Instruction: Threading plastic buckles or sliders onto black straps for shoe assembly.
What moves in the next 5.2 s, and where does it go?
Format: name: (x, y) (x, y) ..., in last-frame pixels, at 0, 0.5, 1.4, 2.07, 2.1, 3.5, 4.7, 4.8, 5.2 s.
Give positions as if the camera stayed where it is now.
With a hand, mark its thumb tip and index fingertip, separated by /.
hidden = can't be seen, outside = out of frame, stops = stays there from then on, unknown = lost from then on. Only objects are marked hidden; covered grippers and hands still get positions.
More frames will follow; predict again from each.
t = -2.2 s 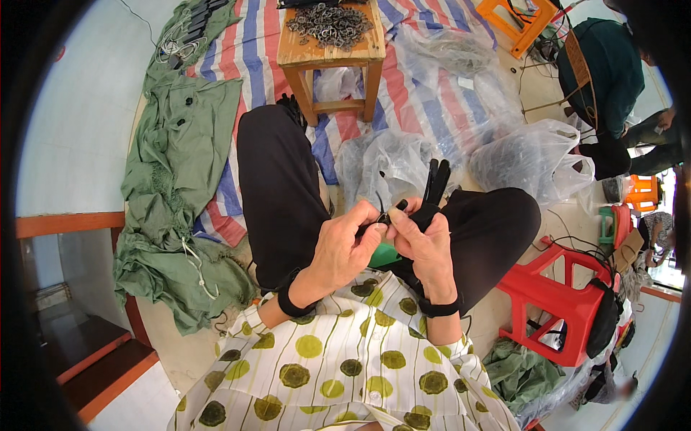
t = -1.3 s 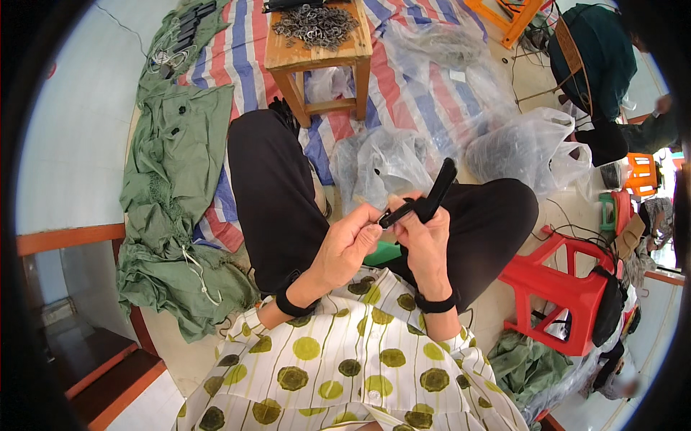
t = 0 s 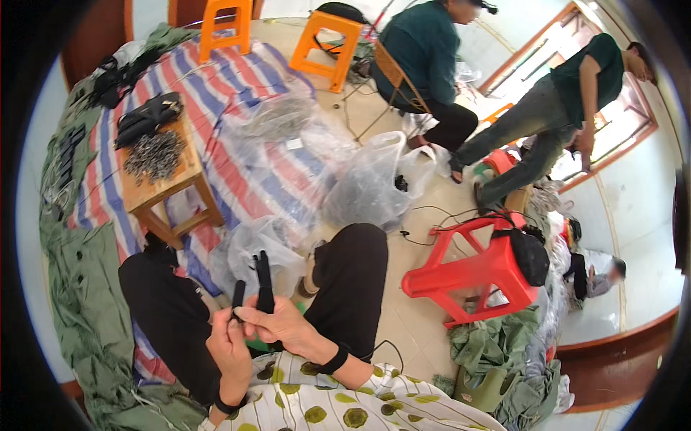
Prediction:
bundle of black straps: (265, 287) (276, 262) (286, 265) (286, 268) (287, 268) (297, 248) (277, 258) (294, 246) (294, 253)
black strap with metal fitting: (235, 305) (251, 291) (259, 293) (257, 306) (258, 306) (157, 305) hidden hidden hidden
black strap: hidden hidden hidden hidden hidden hidden (281, 274) (265, 283) (268, 287)
left hand: (234, 317)/(238, 311) (246, 301)/(248, 293) (263, 305)/(257, 291) (258, 307)/(259, 308) (260, 308)/(262, 309) (156, 299)/(159, 293) (253, 298)/(261, 278) (252, 300)/(264, 295) (264, 305)/(280, 311)
right hand: (244, 307)/(247, 312) (260, 298)/(261, 299) (264, 300)/(270, 297) (261, 293)/(264, 294) (260, 296)/(263, 297) (283, 260)/(283, 258) (260, 281)/(261, 293) (277, 277)/(266, 277) (268, 276)/(275, 283)

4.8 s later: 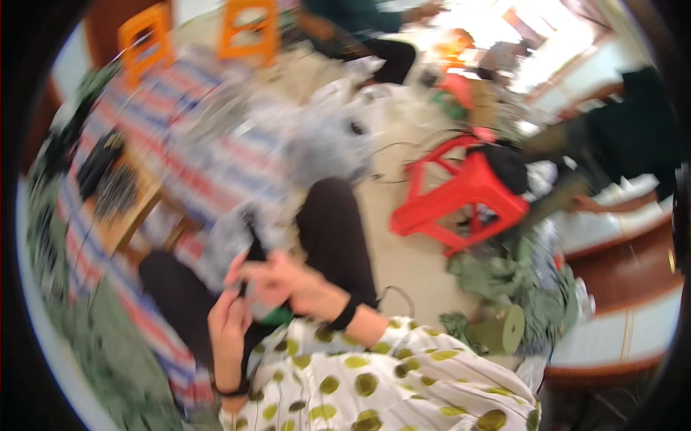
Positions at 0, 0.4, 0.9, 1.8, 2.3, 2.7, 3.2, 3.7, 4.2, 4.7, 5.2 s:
bundle of black straps: (255, 237) (258, 244) (274, 241) (268, 244) (260, 253) (264, 253) (265, 247) (256, 263) (267, 241) (265, 245) (255, 257)
black strap: (244, 282) (249, 285) (257, 286) (260, 305) (253, 301) (252, 311) (255, 293) (227, 291) (232, 287) (249, 297) (251, 305)
small metal buckle: hidden hidden hidden hidden hidden (119, 249) (247, 309) (239, 294) (251, 275) (252, 277) (256, 294)
left hand: (240, 302)/(249, 294) (252, 302)/(269, 303) (260, 298)/(273, 296) (115, 230)/(113, 222) (116, 239)/(111, 242) (120, 245)/(120, 247) (255, 311)/(253, 309) (240, 298)/(242, 293) (236, 301)/(228, 281) (248, 306)/(247, 295) (247, 310)/(248, 301)
right hand: (250, 272)/(241, 276) (244, 274)/(253, 278) (258, 263)/(259, 261) (258, 264)/(260, 271) (248, 272)/(250, 277) (252, 273)/(253, 278) (250, 273)/(251, 273) (245, 294)/(241, 284) (256, 270)/(251, 267) (254, 270)/(252, 272) (254, 284)/(257, 287)

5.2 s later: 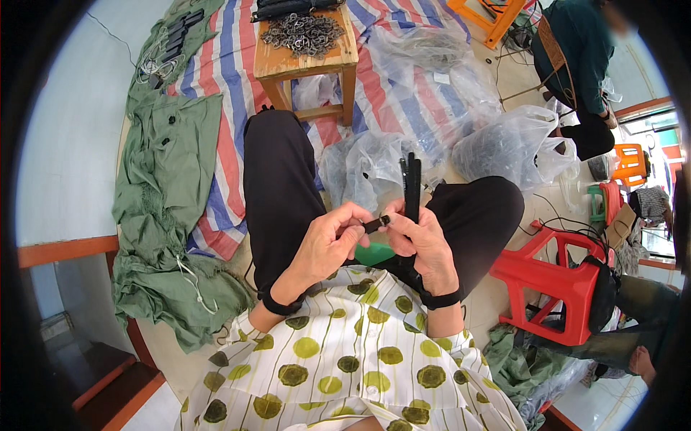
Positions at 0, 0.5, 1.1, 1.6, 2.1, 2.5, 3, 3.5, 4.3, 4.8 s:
bundle of black straps: (412, 191) (415, 191) (369, 211) (416, 206) (425, 209) (419, 211) (423, 203) (422, 208) (425, 202) (392, 196)
black strap: (369, 226) (363, 217) (339, 234) (364, 226) (365, 231) (366, 232) (364, 231) (363, 232) (386, 226) (360, 225)
small metal buckle: (383, 221) (360, 217) (371, 217) (380, 217) (370, 227) (377, 228) (372, 227) (366, 230) hidden hidden
left hand: (362, 227)/(367, 220) (356, 222)/(361, 210) (349, 230)/(343, 229) (370, 225)/(368, 218) (374, 234)/(370, 220) (386, 238)/(373, 221) (372, 232)/(366, 224) (372, 234)/(367, 225) (384, 233)/(382, 235) (358, 227)/(365, 221)
right hand: (392, 212)/(389, 215) (391, 205)/(384, 213) (361, 222)/(362, 225) (393, 208)/(393, 223) (389, 209)/(392, 231) (389, 212)/(392, 231) (390, 206)/(388, 234) (389, 210)/(390, 233) (398, 207)/(388, 219) (380, 207)/(373, 221)

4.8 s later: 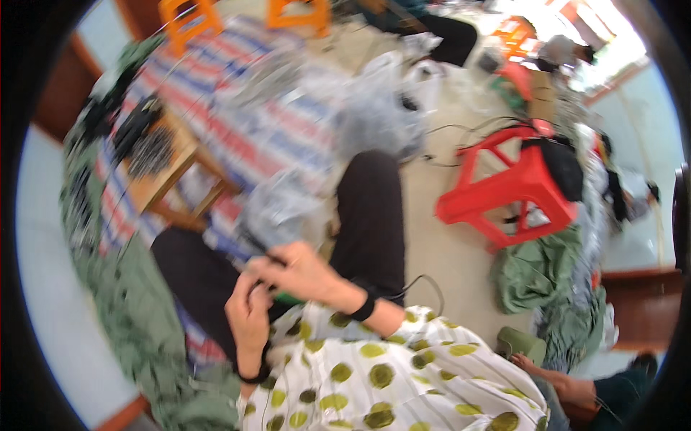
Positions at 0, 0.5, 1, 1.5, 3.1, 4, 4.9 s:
bundle of black straps: (262, 248) (279, 236) (279, 235) (269, 245) (279, 231) (279, 235) (273, 237)
black strap: (257, 286) (254, 285) (260, 289) (260, 300) stops
left hand: (259, 287)/(263, 278) (267, 286)/(246, 269) (266, 286)/(261, 281) (242, 284)/(266, 287) (243, 286)/(254, 281) (257, 297)/(268, 281) (249, 287)/(273, 293)
right hand: (255, 265)/(265, 276) (260, 257)/(273, 273) (260, 261)/(273, 277) (254, 281)/(255, 273) (258, 263)/(261, 265) (257, 270)/(263, 265) (258, 271)/(261, 275)

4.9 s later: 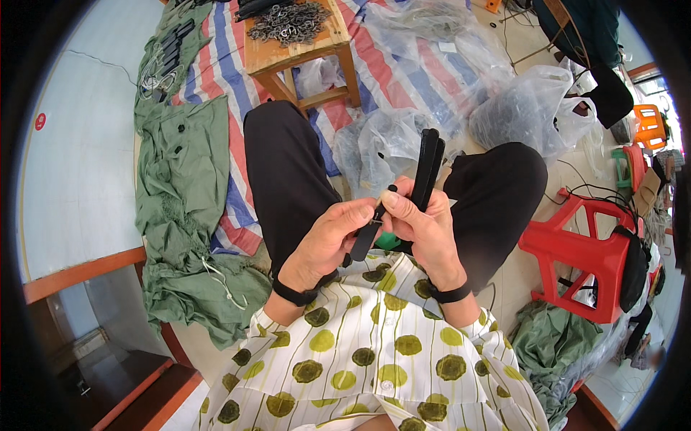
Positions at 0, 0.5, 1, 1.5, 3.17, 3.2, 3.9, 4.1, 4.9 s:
black strap: (369, 228) (364, 234) (373, 212) (379, 213) (376, 214) (375, 214) (376, 202) stops
small metal buckle: (376, 221) (371, 226) (375, 213) (374, 216) (374, 217) (373, 217) (376, 203) (373, 203) (378, 212)
left hand: (367, 207)/(384, 226) (364, 216)/(379, 214) (378, 216)/(373, 208) (378, 218)/(373, 213) (373, 218)/(366, 214) (373, 218)/(366, 214) (372, 209)/(364, 201) (371, 204)/(361, 198) (373, 212)/(368, 208)

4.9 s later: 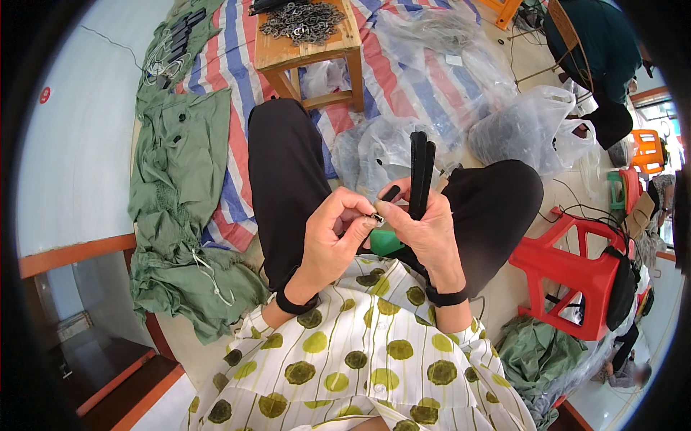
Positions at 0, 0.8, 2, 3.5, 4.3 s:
bundle of black straps: (421, 177) (426, 175) (423, 179) (421, 179) (412, 189)
black strap: (378, 210) (372, 219) (371, 220) (367, 216) (365, 216)
small metal buckle: (377, 218) (370, 223) (369, 221) (362, 221) (366, 208)

